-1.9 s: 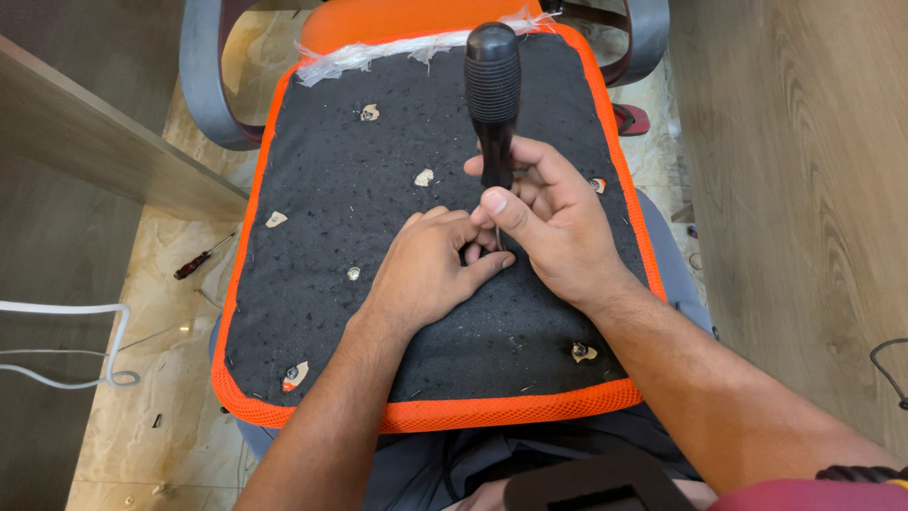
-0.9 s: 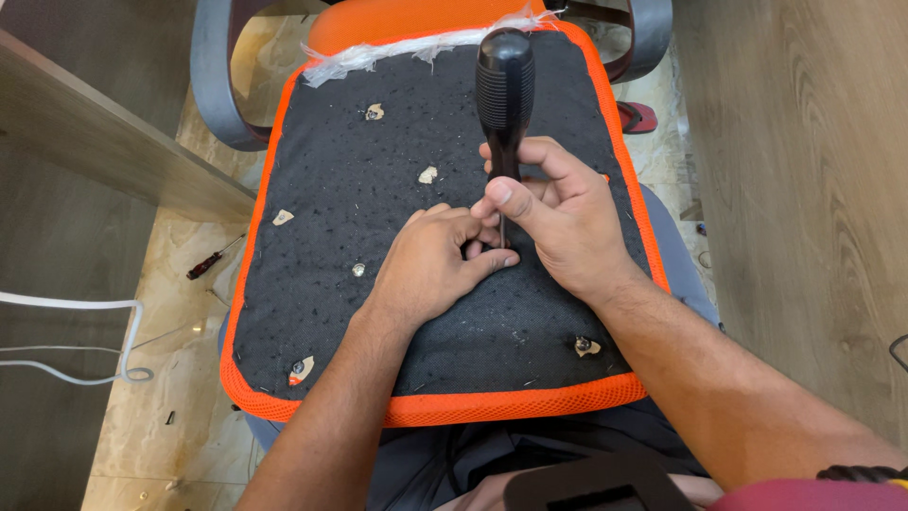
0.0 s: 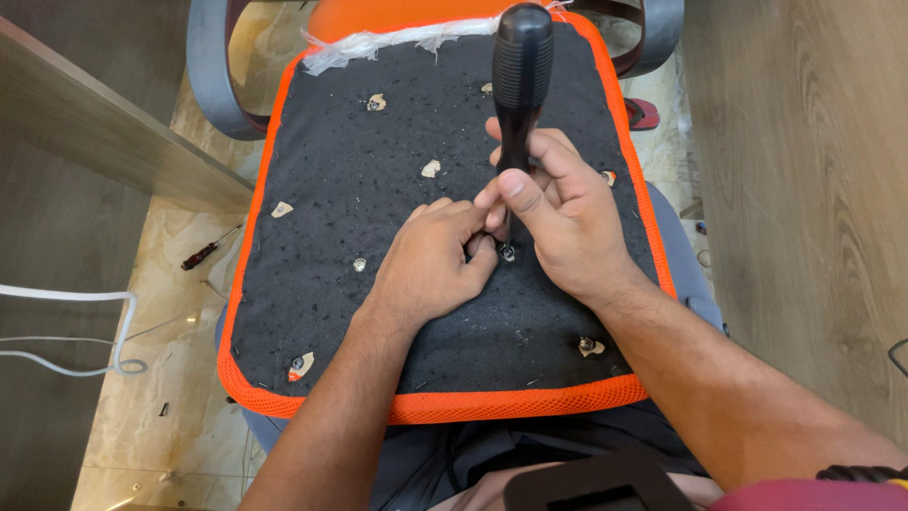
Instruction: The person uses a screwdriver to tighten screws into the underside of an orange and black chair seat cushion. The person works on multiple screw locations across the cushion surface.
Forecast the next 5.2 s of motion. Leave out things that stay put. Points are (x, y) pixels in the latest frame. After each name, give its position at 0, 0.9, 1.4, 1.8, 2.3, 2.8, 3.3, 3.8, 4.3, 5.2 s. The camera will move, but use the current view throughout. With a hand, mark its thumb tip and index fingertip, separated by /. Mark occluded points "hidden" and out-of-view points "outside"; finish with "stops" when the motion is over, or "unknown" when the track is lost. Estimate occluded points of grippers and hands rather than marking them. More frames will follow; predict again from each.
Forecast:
black-handled screwdriver: (516, 124) (495, 123) (511, 119) (486, 116) (514, 113) (508, 107) (515, 104) stops
orange and black seat cushion: (440, 217) (434, 217) (440, 211) (439, 211) (441, 204) (448, 203) stops
left hand: (489, 249)/(493, 241) (509, 252)/(494, 241) (520, 229)/(489, 226) (522, 236)/(498, 229) (516, 239)/(495, 229) (491, 222)/(490, 217) (489, 219)/(492, 218) (487, 223)/(490, 217) (489, 221)/(492, 215) (492, 230)/(491, 224)
right hand: (506, 178)/(492, 136) (494, 182)/(494, 136) (513, 147)/(508, 97) (497, 153)/(486, 115) (525, 136)/(515, 105) (513, 149)/(499, 108) (515, 145)/(489, 122) (531, 146)/(502, 121) (524, 141)/(500, 128) (534, 140)/(507, 121)

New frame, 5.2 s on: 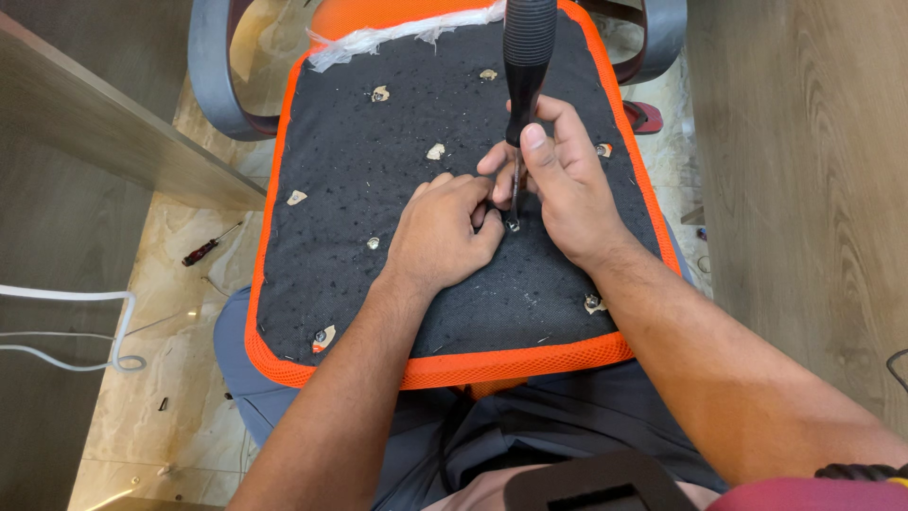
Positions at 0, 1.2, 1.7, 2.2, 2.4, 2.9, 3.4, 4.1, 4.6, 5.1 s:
black-handled screwdriver: (524, 94) (561, 77) (572, 78) (647, 77) (677, 76) (645, 50) (625, 49) (620, 67) (636, 70) (612, 72)
orange and black seat cushion: (451, 197) (451, 192) (452, 191) (456, 183) (452, 185) (449, 178) stops
left hand: (494, 220)/(493, 214) (518, 234)/(511, 221) (529, 216)/(502, 223) (615, 253)/(597, 231) (624, 253)/(601, 248) (621, 248)/(604, 229) (611, 243)/(578, 240) (613, 246)/(595, 235) (616, 256)/(597, 240) (621, 258)/(609, 235)
right hand: (536, 130)/(510, 112) (581, 98)/(541, 89) (592, 95)/(562, 98) (685, 73)/(630, 73) (723, 80)/(662, 75) (680, 70)/(621, 70) (649, 81)/(606, 74) (657, 79)/(586, 83) (680, 68)/(605, 63) (664, 71)/(588, 83)

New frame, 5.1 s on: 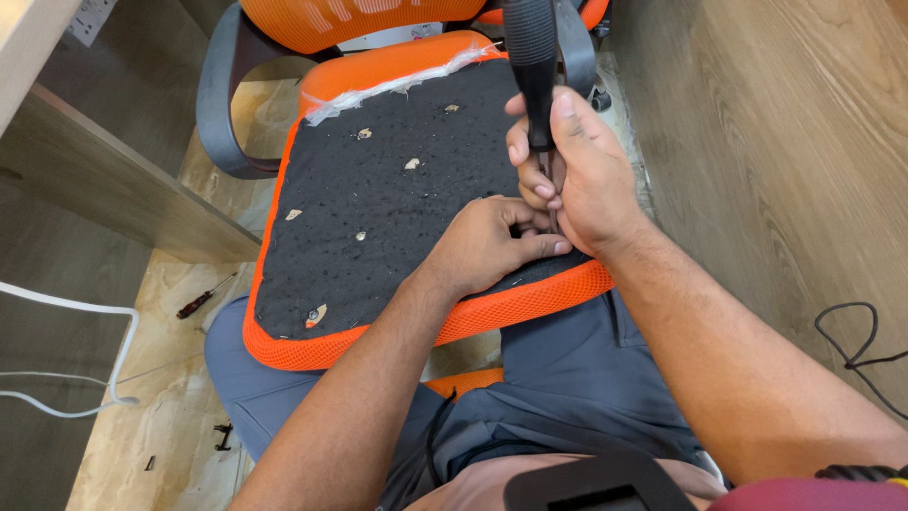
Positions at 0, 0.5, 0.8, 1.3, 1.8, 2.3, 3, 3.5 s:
black-handled screwdriver: (536, 99) (529, 97) (540, 96) (545, 89) (533, 96) (534, 93) (547, 100) (564, 93)
left hand: (569, 249)/(560, 236) (553, 232)/(555, 227) (525, 232)/(532, 229) (527, 226)/(537, 225) (526, 227)/(540, 225) (530, 232)/(542, 223) (572, 251)/(565, 240) (565, 254)/(538, 253)
right hand: (571, 95)/(522, 109) (573, 99)/(531, 103) (575, 95)/(522, 113) (564, 100)/(538, 107) (569, 100)/(520, 121) (570, 103)/(524, 108) (555, 114)/(536, 128) (572, 109)/(551, 123)

